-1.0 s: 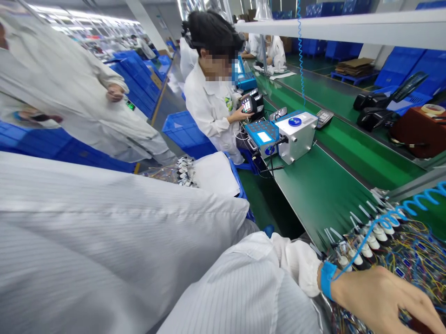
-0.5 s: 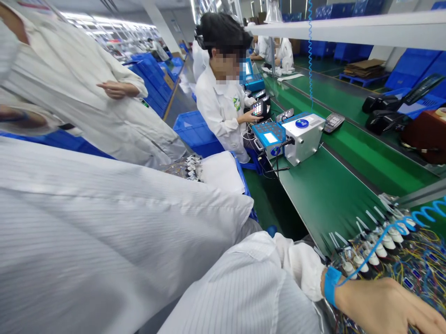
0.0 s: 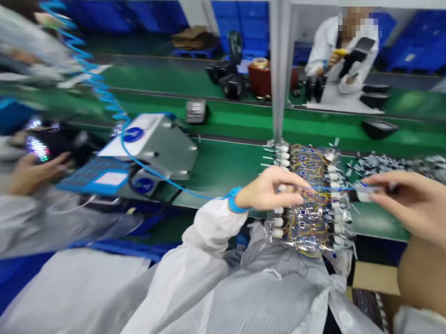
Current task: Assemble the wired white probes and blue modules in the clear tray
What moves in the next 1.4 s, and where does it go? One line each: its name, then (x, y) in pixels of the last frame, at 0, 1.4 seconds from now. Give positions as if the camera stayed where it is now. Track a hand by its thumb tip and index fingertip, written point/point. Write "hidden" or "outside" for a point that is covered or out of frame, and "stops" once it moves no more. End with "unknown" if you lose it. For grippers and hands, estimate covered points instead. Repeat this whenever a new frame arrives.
wired white probe with blue module: (324, 189) (342, 136)
left hand: (305, 204)/(313, 192) (327, 122)/(328, 127)
right hand: (368, 196)/(371, 185) (363, 138)/(367, 134)

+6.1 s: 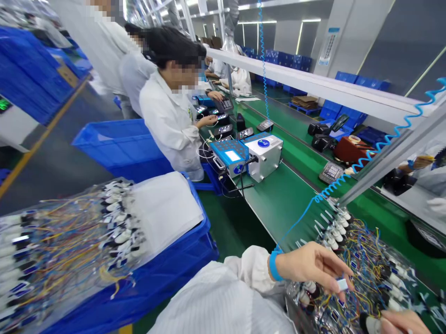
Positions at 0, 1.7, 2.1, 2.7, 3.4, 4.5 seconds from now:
wired white probe with blue module: (352, 295) (354, 320) (359, 328) outside outside (409, 248)
left hand: (342, 299)/(351, 284) (356, 321)/(356, 313) (363, 327)/(360, 317) outside outside (401, 238)/(389, 238)

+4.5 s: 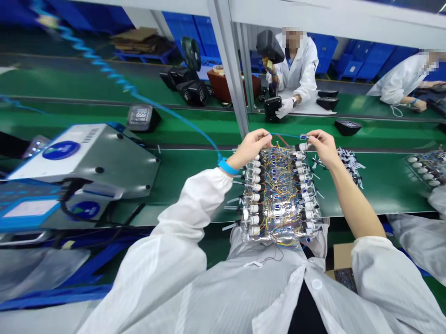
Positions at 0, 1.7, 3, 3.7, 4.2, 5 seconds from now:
clear tray of wired probes: (280, 193) (273, 187) (270, 184) stops
wired white probe with blue module: hidden hidden (254, 223) (220, 253) (227, 247) (232, 247)
left hand: (274, 137)/(270, 142) (254, 232)/(243, 212) (243, 222)/(243, 219) (181, 240)/(190, 243) (195, 233)/(202, 236) (203, 232)/(208, 235)
right hand: (307, 137)/(307, 137) (315, 209)/(317, 198) (258, 235)/(259, 228) (273, 209)/(278, 208) (276, 250)/(267, 248) (274, 244)/(270, 244)

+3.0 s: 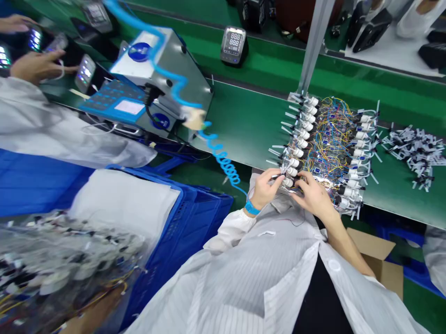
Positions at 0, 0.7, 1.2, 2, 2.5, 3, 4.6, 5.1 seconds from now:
wired white probe with blue module: (291, 182) (262, 195) (269, 193) (272, 195) (278, 197) (291, 200) (258, 195) (281, 199)
left hand: (283, 177)/(283, 175) (237, 170)/(242, 176) (248, 170)/(250, 175) (254, 171)/(255, 176) (272, 180)/(270, 183) (296, 209)/(286, 204) (235, 169)/(245, 175) (276, 189)/(276, 189)
right hand: (291, 193)/(294, 188) (315, 176)/(320, 177) (309, 214)/(302, 209) (306, 208)/(301, 206) (311, 207)/(308, 207) (305, 199)/(304, 199) (320, 210)/(318, 209) (320, 215)/(322, 214)

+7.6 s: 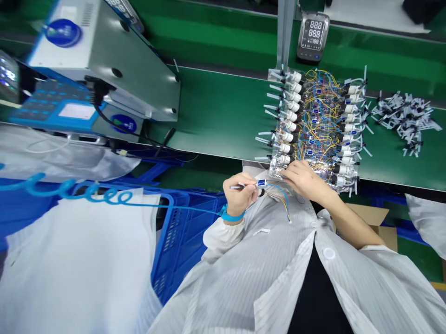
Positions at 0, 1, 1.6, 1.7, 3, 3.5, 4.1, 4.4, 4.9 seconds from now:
wired white probe with blue module: (259, 188) (281, 178) (278, 170) (280, 168) (284, 170) (284, 170) (284, 170) hidden hidden
wired white probe with blue module: hidden hidden hidden hidden (274, 153) (269, 156) (269, 156) (288, 151) (308, 158)
left hand: (253, 187)/(254, 185) (286, 181)/(286, 176) (278, 175)/(275, 172) (280, 173)/(276, 169) (260, 123)/(261, 135) (253, 125)/(255, 138) (252, 128)/(254, 139) (302, 149)/(286, 150) (309, 160)/(311, 160)
right hand: (287, 180)/(280, 177) (284, 182)/(278, 172) (283, 174)/(280, 174) (287, 173)/(282, 173) (311, 172)/(305, 160) (311, 165)/(309, 162) (306, 164)/(310, 163) (313, 161)/(310, 163) (321, 158)/(317, 161)

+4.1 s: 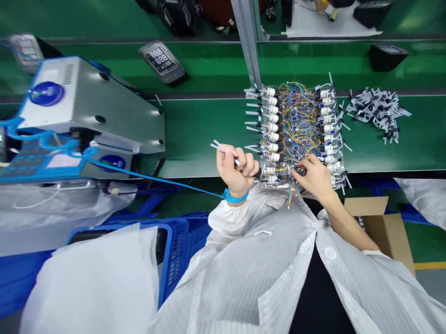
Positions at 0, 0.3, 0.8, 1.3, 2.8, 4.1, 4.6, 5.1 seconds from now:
wired white probe with blue module: (254, 169) (272, 160) (294, 162) (294, 163) (277, 182) (282, 186) (291, 188) (291, 191)
left hand: (228, 148)/(235, 157) (281, 157)/(268, 160) (295, 165)/(297, 164) (290, 165)/(296, 163) (268, 182)/(273, 172) (277, 185)/(274, 191) (287, 184)/(283, 187) (289, 187)/(285, 188)
right hand: (293, 169)/(297, 167) (299, 165)/(297, 167) (305, 161)/(303, 164) (309, 158)/(307, 162) (285, 186)/(285, 181) (285, 189)/(286, 183) (293, 190)/(298, 188) (293, 194)/(296, 189)

